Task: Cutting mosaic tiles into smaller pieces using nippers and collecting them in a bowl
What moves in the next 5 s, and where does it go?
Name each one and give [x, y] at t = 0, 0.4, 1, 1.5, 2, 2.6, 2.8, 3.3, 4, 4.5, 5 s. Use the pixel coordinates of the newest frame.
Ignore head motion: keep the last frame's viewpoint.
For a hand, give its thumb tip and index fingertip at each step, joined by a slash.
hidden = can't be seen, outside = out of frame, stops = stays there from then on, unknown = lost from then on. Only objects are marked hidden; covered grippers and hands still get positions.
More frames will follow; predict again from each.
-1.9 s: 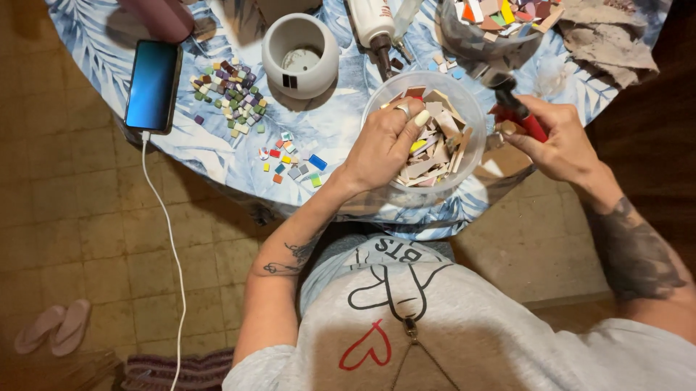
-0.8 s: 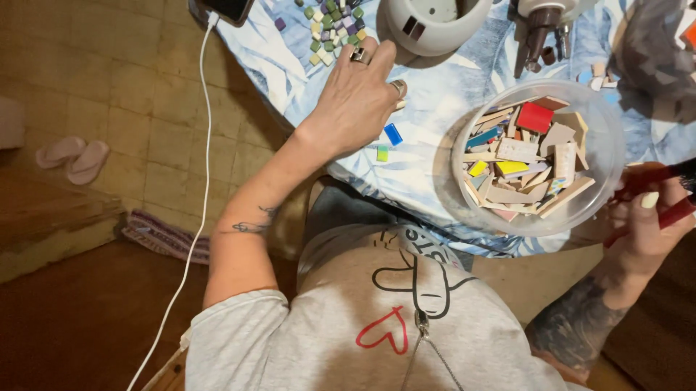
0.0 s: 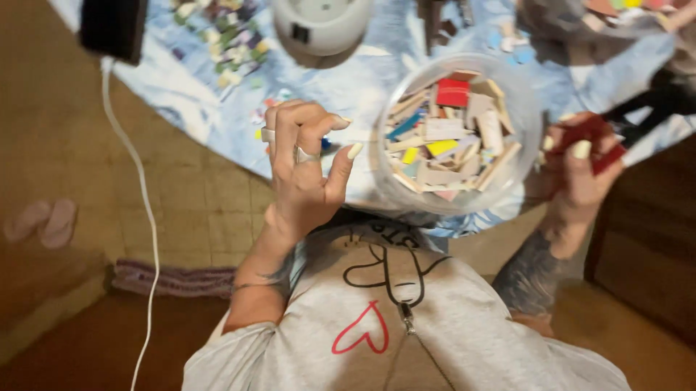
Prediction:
red-handled tile nippers: [614, 128] [583, 126] [568, 129] [567, 131] [566, 129] [575, 124] [570, 125] [599, 116] [563, 124] stops
left hand: [351, 143]/[343, 122] [431, 113]/[440, 115] [435, 116]/[426, 117] [425, 126]/[430, 123] [430, 136]/[432, 140] [388, 126]/[390, 113] [395, 129]/[394, 107] [408, 132]/[411, 136] [459, 81]/[480, 59] [468, 94]/[484, 77] [438, 126]/[437, 129]
right hand: [578, 149]/[569, 126] [543, 153]/[542, 127] [538, 155]/[535, 127] [537, 157]/[538, 127] [538, 157]/[536, 128] [542, 153]/[535, 127] [539, 155]/[534, 129] [557, 150]/[549, 119] [536, 154]/[537, 123] [534, 151]/[539, 123] [531, 146]/[537, 119]

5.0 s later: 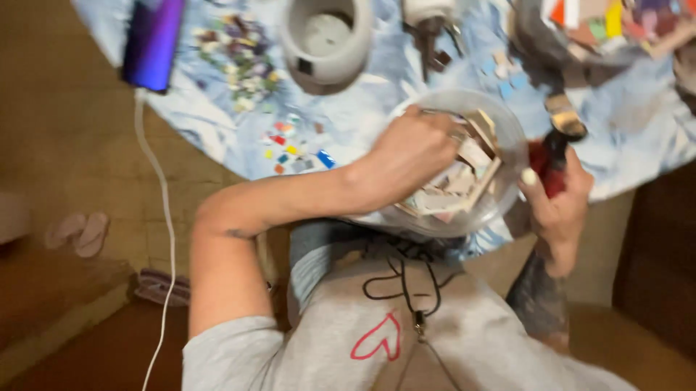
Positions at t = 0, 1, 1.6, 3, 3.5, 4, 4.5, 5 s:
red-handled tile nippers: [556, 147] [551, 149] [550, 148] [556, 151] [528, 135] [517, 143] [520, 147] [520, 151]
pale blue-green tile piece: hidden hidden hidden [445, 167] [435, 157] [446, 159] [448, 163] [447, 166]
left hand: [437, 152]/[436, 154] [431, 134]/[439, 130] [405, 179]/[400, 174] [425, 163]/[434, 147] [424, 158]/[428, 142] [436, 159]/[443, 148] [431, 162]/[445, 151] [434, 167]/[445, 155]
right hand: [525, 172]/[533, 146] [520, 173]/[527, 151] [520, 172]/[528, 147] [555, 190]/[565, 146] [547, 171]/[551, 127] [560, 183]/[543, 126] [558, 187]/[545, 135] [551, 188]/[541, 143]

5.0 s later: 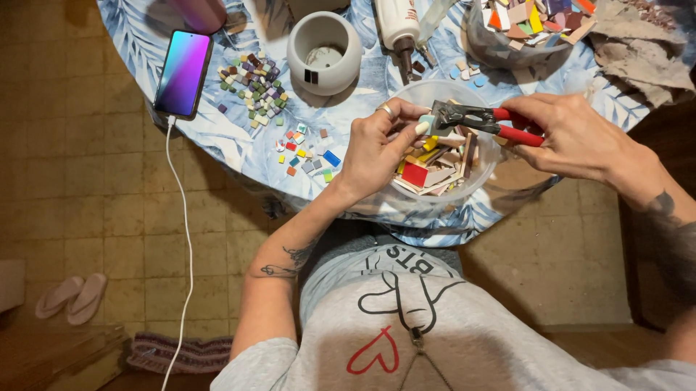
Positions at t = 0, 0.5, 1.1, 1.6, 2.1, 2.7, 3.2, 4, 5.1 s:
red-handled tile nippers: [487, 119] [488, 125] [520, 162] [667, 167] outside [407, 95] [416, 101] [422, 104] [420, 108]
smaller clear plastic tub of tile shards: [437, 144] [437, 144] [433, 148] [585, 114] [596, 97] stops
pale blue-green tile piece: [430, 124] [429, 127] [409, 172] [466, 152] [527, 131] [344, 115] [371, 106] [380, 108] [380, 115]
left hand: [419, 126]/[427, 115] [421, 129]/[428, 121] [404, 174]/[405, 163] [579, 159]/[590, 149] [519, 134]/[530, 122] [341, 114]/[339, 104] [363, 104]/[363, 99] [374, 107]/[370, 101] [374, 114]/[370, 111]
right hand: [518, 144]/[502, 110] [518, 137]/[510, 124] [478, 183]/[492, 155] [625, 157]/[677, 148] outside [437, 108]/[415, 82] [453, 111]/[422, 83] [456, 113]/[443, 89] [453, 116]/[427, 87]

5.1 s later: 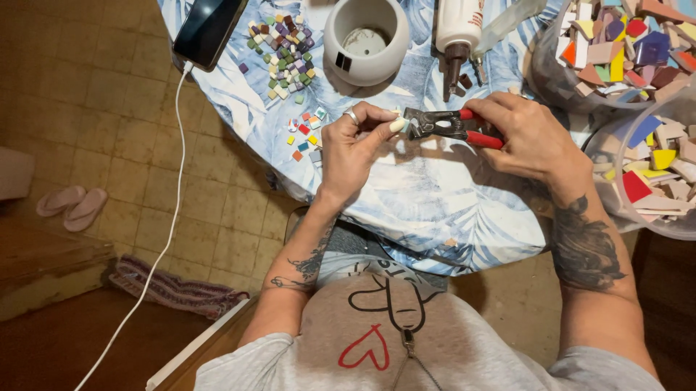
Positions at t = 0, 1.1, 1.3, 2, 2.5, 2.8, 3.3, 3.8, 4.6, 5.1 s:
left hand: [398, 123]/[395, 119] [396, 128]/[397, 122] [396, 125]/[392, 118] [389, 116]/[397, 105] [394, 115]/[397, 106] [396, 117]/[400, 105] [389, 120]/[398, 109] [392, 120]/[403, 110] [389, 123]/[402, 115] [396, 121]/[410, 114]
right hand: [486, 145]/[468, 105] [489, 148]/[471, 114] [483, 141]/[474, 122] [483, 144]/[464, 100] [481, 147]/[462, 101] [480, 143]/[469, 111] [483, 147]/[462, 104] [487, 149]/[465, 106] [485, 150]/[468, 113] [486, 148]/[464, 106]

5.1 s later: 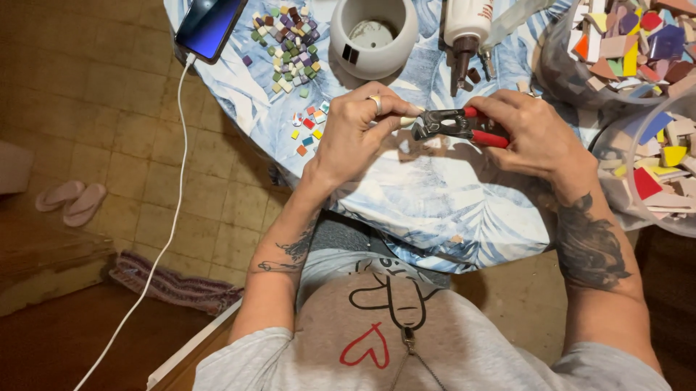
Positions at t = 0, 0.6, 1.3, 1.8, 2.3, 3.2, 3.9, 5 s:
left hand: [403, 115]/[418, 108] [401, 102]/[398, 105] [408, 111]/[390, 132] [408, 113]/[391, 132] [405, 117]/[395, 132] [406, 122]/[395, 135] [403, 132]/[390, 136] [407, 113]/[403, 122]
right hand: [493, 144]/[471, 101] [496, 148]/[472, 111] [488, 141]/[472, 106] [491, 140]/[478, 116] [491, 146]/[469, 108] [494, 151]/[468, 113] [488, 152]/[464, 113] [490, 145]/[472, 109]

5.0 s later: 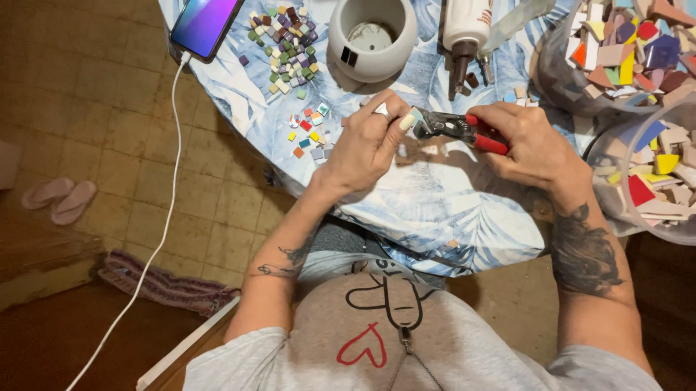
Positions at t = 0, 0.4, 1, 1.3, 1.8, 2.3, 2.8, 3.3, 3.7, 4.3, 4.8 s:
pale blue-green tile piece: [413, 118] [407, 125] [401, 127] [403, 126] [403, 127] [405, 121] [403, 124] [404, 126] stops
left hand: [407, 117]/[402, 126] [402, 122]/[387, 144] [393, 124]/[394, 132] [394, 122]/[397, 130] [394, 123]/[399, 129] [400, 121]/[405, 134] [397, 122]/[401, 135] [396, 122]/[398, 128] [394, 122]/[400, 135] [393, 128]/[397, 139] [393, 122]/[403, 130]

